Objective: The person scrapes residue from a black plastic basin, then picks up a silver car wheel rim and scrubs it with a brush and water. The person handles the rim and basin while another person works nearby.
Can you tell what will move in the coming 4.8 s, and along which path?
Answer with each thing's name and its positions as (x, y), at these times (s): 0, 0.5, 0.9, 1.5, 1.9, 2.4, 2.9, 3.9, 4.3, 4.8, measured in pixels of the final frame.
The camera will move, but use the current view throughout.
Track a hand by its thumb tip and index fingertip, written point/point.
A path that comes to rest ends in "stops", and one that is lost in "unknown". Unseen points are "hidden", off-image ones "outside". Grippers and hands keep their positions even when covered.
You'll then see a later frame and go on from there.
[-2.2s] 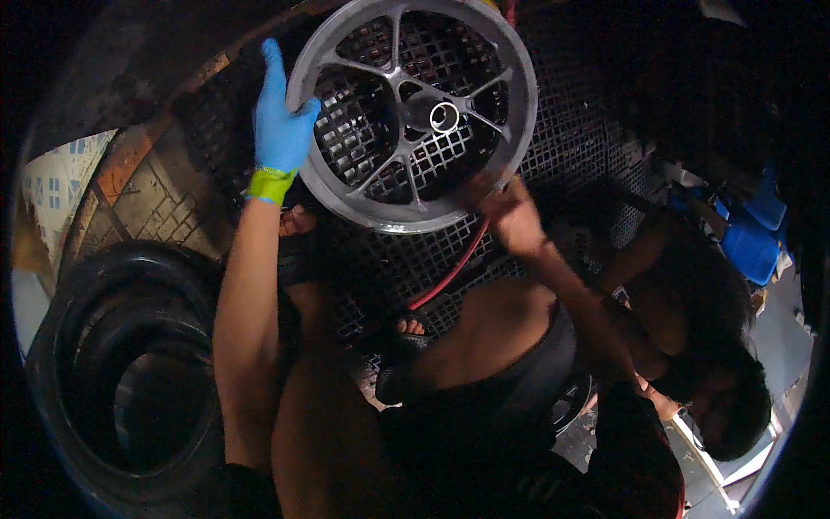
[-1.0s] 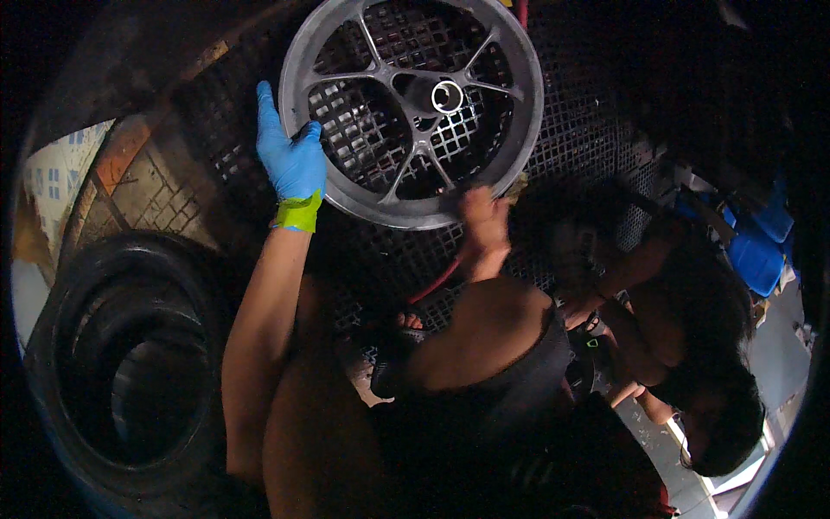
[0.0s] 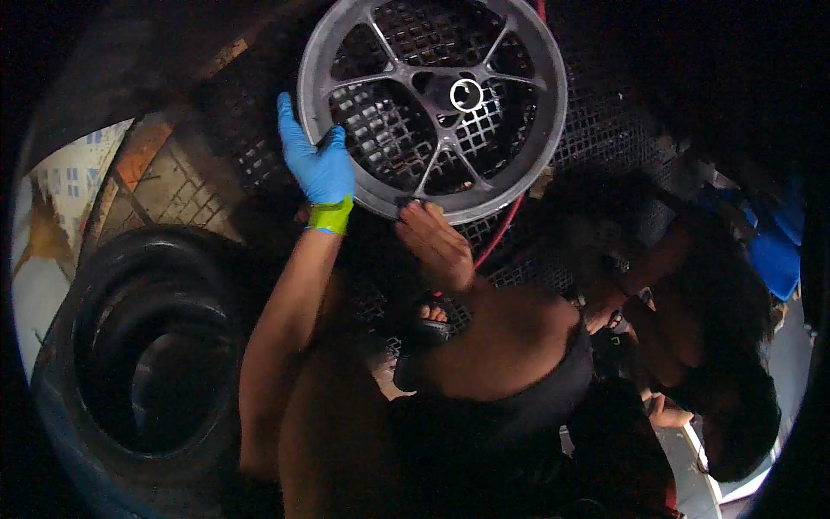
silver spoked wheel rim: (433, 96) (437, 91) (447, 87) (440, 87) (438, 76) (440, 83) (435, 84) (430, 83) (437, 76) (439, 71)
small dark scrubbing pad: (410, 208) (419, 203) (458, 195) (514, 179) (528, 177) (516, 183) (511, 179) (491, 182) (531, 156) (533, 149)
left hand: (339, 128)/(286, 94) (334, 99)/(288, 56) (363, 121)/(291, 102) (343, 90)/(299, 52) (357, 107)/(284, 83) (362, 130)/(295, 106) (346, 123)/(278, 102) (348, 136)/(279, 118) (345, 117)/(281, 91) (339, 87)/(287, 49)
right hand: (431, 238)/(412, 221) (444, 236)/(425, 215) (470, 225)/(456, 203) (511, 209)/(502, 184) (529, 182)/(534, 169) (513, 179)/(521, 187) (522, 177)/(528, 188) (495, 184)/(498, 203) (529, 161)/(525, 180) (530, 157)/(529, 179)

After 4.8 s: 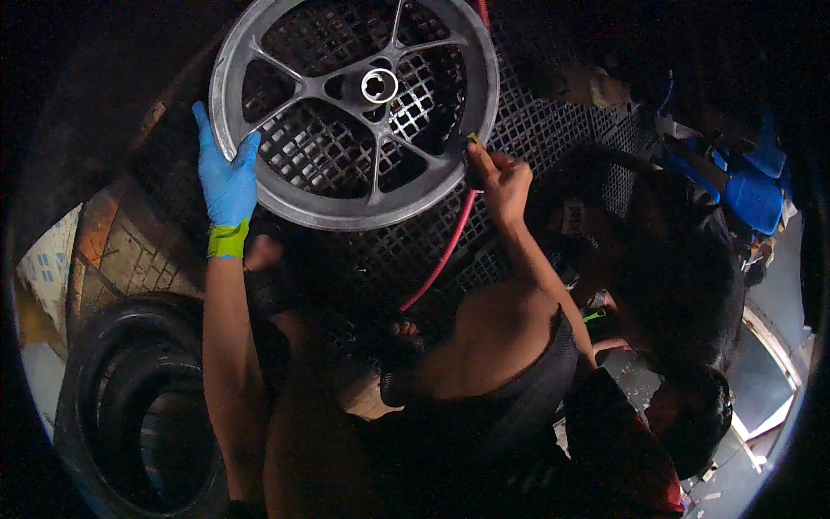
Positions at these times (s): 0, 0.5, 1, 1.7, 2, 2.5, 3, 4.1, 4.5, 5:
silver spoked wheel rim: (354, 91) (357, 88) (356, 95) (358, 95) (361, 92) (364, 83) (359, 84) (331, 103) (329, 108) (330, 111)
small dark scrubbing pad: (472, 148) (434, 185) (455, 171) (406, 203) (453, 167) (457, 168) (453, 168) (461, 130) (454, 164) (463, 146)
left hand: (255, 133)/(200, 106) (247, 83)/(186, 65) (282, 164)/(218, 155) (286, 169)/(220, 164) (275, 152)/(212, 136) (258, 111)/(214, 81) (276, 148)/(206, 131) (220, 131)/(161, 83) (217, 125)/(165, 72) (224, 104)/(176, 41)
right hand: (469, 158)/(474, 180) (437, 188)/(443, 208) (448, 180)/(450, 200) (417, 204)/(420, 228) (458, 170)/(461, 192) (465, 166)/(471, 184) (456, 169)/(460, 195) (459, 143)/(467, 164) (461, 153)/(470, 168) (460, 157)/(456, 177)

